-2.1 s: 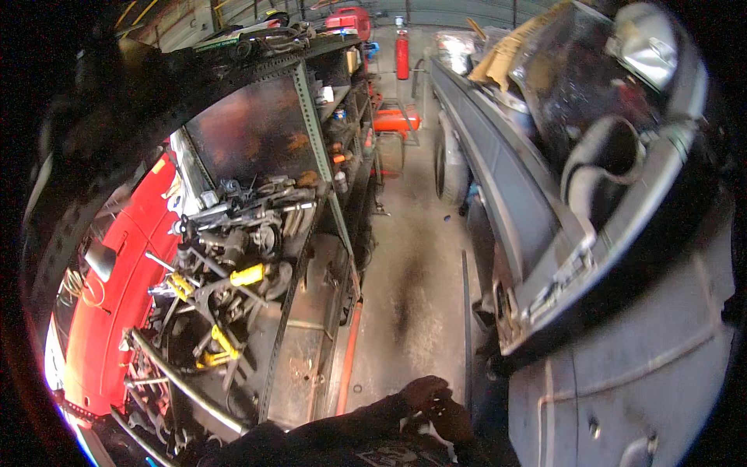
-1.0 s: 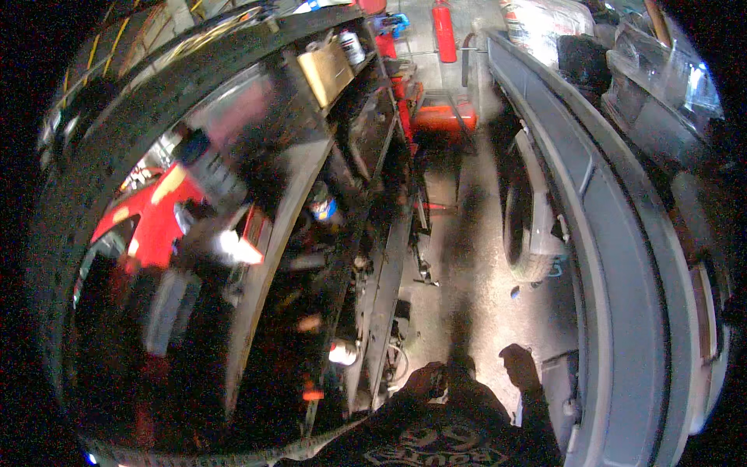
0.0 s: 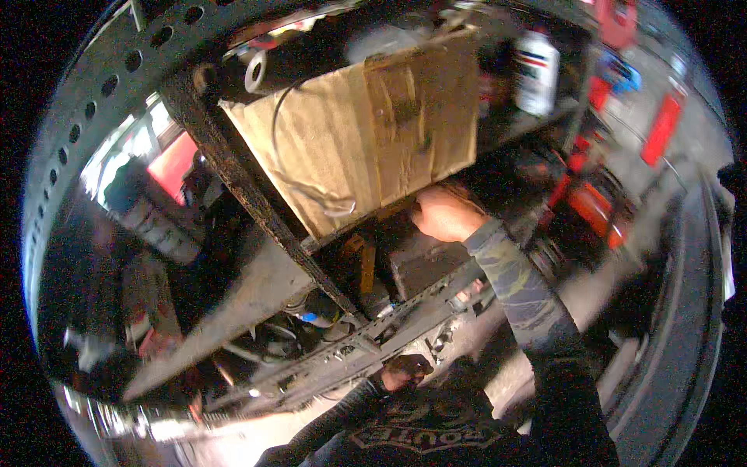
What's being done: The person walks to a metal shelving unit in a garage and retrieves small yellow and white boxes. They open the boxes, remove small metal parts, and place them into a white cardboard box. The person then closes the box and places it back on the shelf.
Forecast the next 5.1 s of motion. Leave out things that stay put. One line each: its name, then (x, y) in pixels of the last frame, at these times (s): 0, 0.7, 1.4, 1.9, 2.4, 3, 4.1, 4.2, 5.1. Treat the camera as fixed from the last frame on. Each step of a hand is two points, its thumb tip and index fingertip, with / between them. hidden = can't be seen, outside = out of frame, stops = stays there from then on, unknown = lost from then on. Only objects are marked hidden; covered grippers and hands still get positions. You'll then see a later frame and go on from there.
small yellow and white spark plug box: hidden (475, 314) (482, 312) (468, 315) (481, 302) (480, 304) (487, 303) (487, 303) (475, 312)
spark plug: (471, 398) (498, 306) (508, 295) (514, 288) (518, 276) (501, 285) hidden hidden hidden
left hand: (424, 368)/(429, 369) (428, 334)/(434, 335) (440, 333)/(450, 340) (434, 335)/(446, 340) (443, 321)/(455, 331) (448, 319)/(458, 325) (453, 321)/(465, 323) (453, 321)/(464, 323) (440, 330)/(451, 332)
right hand: (414, 218)/(414, 205) (488, 334)/(464, 316) (497, 316)/(492, 305) (516, 281)/(504, 280) (517, 279)/(510, 277) (503, 290)/(500, 280) (502, 305)/(497, 292) (501, 303)/(496, 291) (491, 321)/(481, 303)

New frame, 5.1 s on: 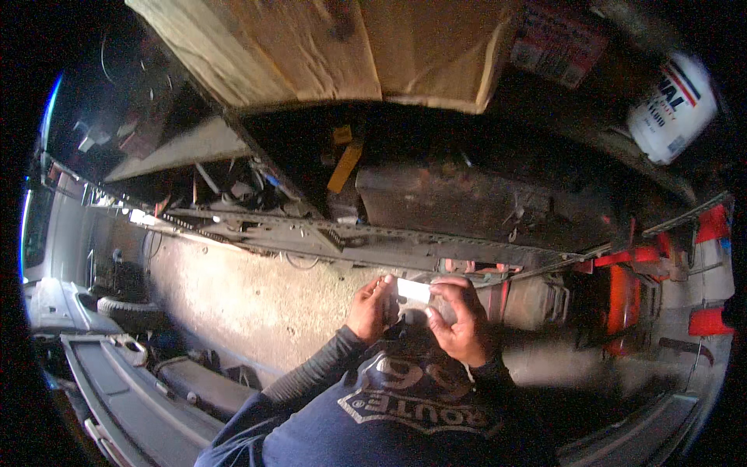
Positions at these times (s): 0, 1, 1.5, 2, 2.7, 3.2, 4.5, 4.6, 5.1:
small yellow and white spark plug box: (412, 291) (519, 152) stops
small yellow and white spark plug box: hidden hidden (444, 141) (445, 140) (413, 152) (306, 260) (313, 268) (317, 271) (323, 283)
bunch of spark plugs: hidden (297, 291) (294, 284) (317, 270) (316, 273) hidden hidden hidden hidden
spark plug: hidden hidden hidden (328, 263) (459, 193) (337, 286) (347, 286) stops
left hand: (387, 276)/(396, 286) (291, 276)/(305, 271) (282, 260)/(308, 253) (309, 253)/(341, 231) (315, 263)/(330, 246) (324, 278)/(320, 256) (325, 283)/(324, 261) (325, 284)/(323, 262) (329, 291)/(327, 271)
right hand: (428, 311)/(433, 287) (372, 167)/(385, 153) (463, 172)/(474, 144) (329, 279)/(334, 260) (404, 188)/(429, 178) (323, 281)/(311, 258) (322, 286)/(325, 278) (325, 286)/(330, 277) (336, 294)/(320, 269)

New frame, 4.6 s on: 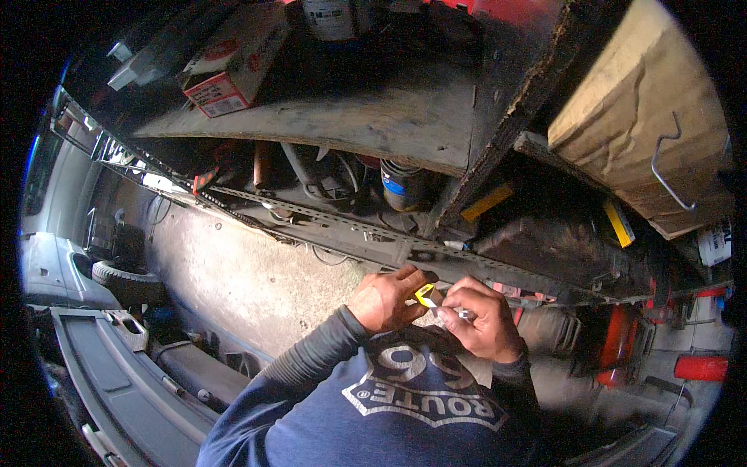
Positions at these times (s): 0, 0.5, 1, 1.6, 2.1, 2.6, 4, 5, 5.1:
small yellow and white spark plug box: (426, 295) (426, 307) (432, 309) (432, 298) (434, 298) (431, 296) (438, 293) (420, 281) (420, 281)
spark plug: (463, 314) (462, 315) (472, 307) (451, 328) (458, 288) (451, 293) hidden hidden hidden
left hand: (423, 307)/(424, 284) (421, 313)/(423, 292) (426, 320)/(432, 298) (425, 305)/(426, 282) (430, 308)/(432, 284) (427, 306)/(429, 281) (432, 307)/(431, 270) (403, 262)/(407, 268) (403, 262)/(406, 269)
right hand: (442, 314)/(447, 305) (443, 320)/(434, 295) (452, 313)/(445, 298) (444, 327)/(440, 315) (456, 297)/(451, 281) (448, 303)/(444, 284) (430, 304)/(439, 282) (439, 298)/(444, 279) (438, 295)/(446, 273)

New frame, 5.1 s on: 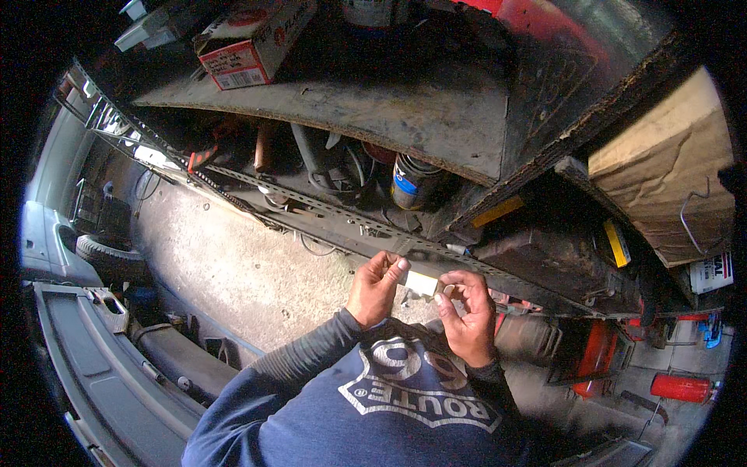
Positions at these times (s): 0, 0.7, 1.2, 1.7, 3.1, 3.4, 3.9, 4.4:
small yellow and white spark plug box: (420, 283) (418, 280) (418, 280) (508, 273) (608, 245) stops
left hand: (404, 262)/(405, 268) (397, 259)/(400, 268) (394, 258)/(396, 265) (381, 253)/(393, 262) (389, 262)/(408, 240) (392, 260)/(410, 262) (379, 263)/(399, 266) (377, 264)/(396, 269)
right hand: (438, 298)/(448, 276) (435, 293)/(442, 283) (428, 296)/(438, 284) (524, 303)/(545, 288) (472, 285)/(470, 278) (496, 221)/(501, 222) (478, 193)/(482, 192) (490, 186)/(492, 184)

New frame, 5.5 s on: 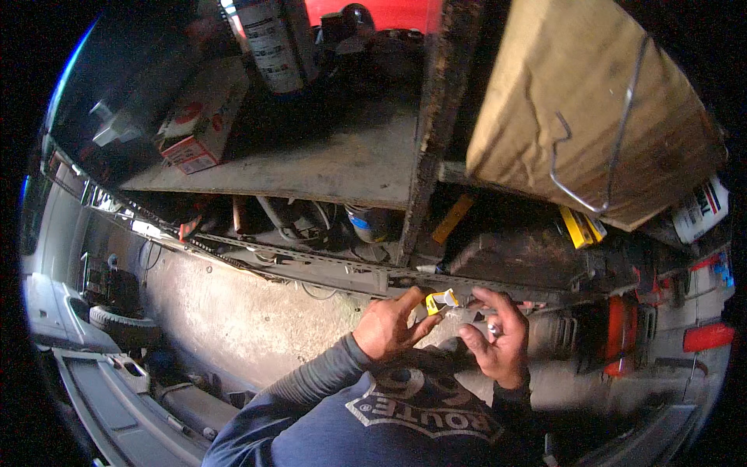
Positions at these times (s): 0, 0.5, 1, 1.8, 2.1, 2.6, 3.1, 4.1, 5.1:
small yellow and white spark plug box: (437, 304) (415, 317) (413, 313) (413, 309) (409, 310) (409, 311) (412, 313) (426, 311) (566, 224)
spark plug: (494, 330) (451, 313) (451, 339) (451, 304) (425, 307) hidden hidden hidden hidden
left hand: (435, 322)/(427, 299) (413, 331)/(406, 308) (409, 327)/(404, 303) (408, 324)/(402, 302) (411, 323)/(405, 302) (411, 326)/(405, 305) (412, 328)/(406, 306) (405, 323)/(394, 283) (375, 309)/(372, 294)
right hand: (457, 329)/(472, 296) (436, 311)/(431, 292) (439, 329)/(431, 319) (451, 308)/(448, 294) (427, 313)/(426, 298) (426, 319)/(424, 297) (422, 318)/(431, 297) (453, 318)/(459, 299) (444, 247)/(455, 245)

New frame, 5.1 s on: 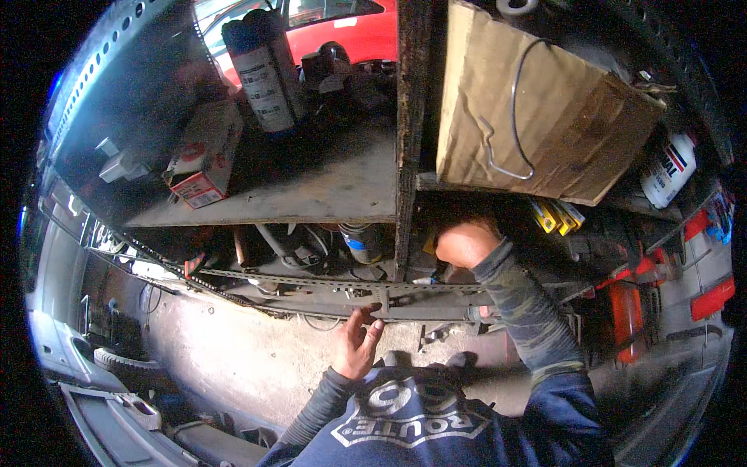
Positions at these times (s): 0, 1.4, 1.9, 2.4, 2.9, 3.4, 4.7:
small yellow and white spark plug box: hidden (403, 305) (388, 304) (379, 315) (387, 313) (395, 330) (394, 329)
left hand: (378, 322)/(374, 309) (386, 286)/(402, 289) (381, 295)/(375, 284) (389, 321)/(380, 315) (388, 317)/(384, 315) (386, 310)/(382, 316) (384, 311)/(387, 323)
right hand: (435, 255)/(446, 253) (425, 336)/(438, 310) (411, 335)/(410, 332) (403, 327)/(386, 300) (415, 327)/(401, 316) (412, 330)/(401, 330) (403, 335)/(396, 317)

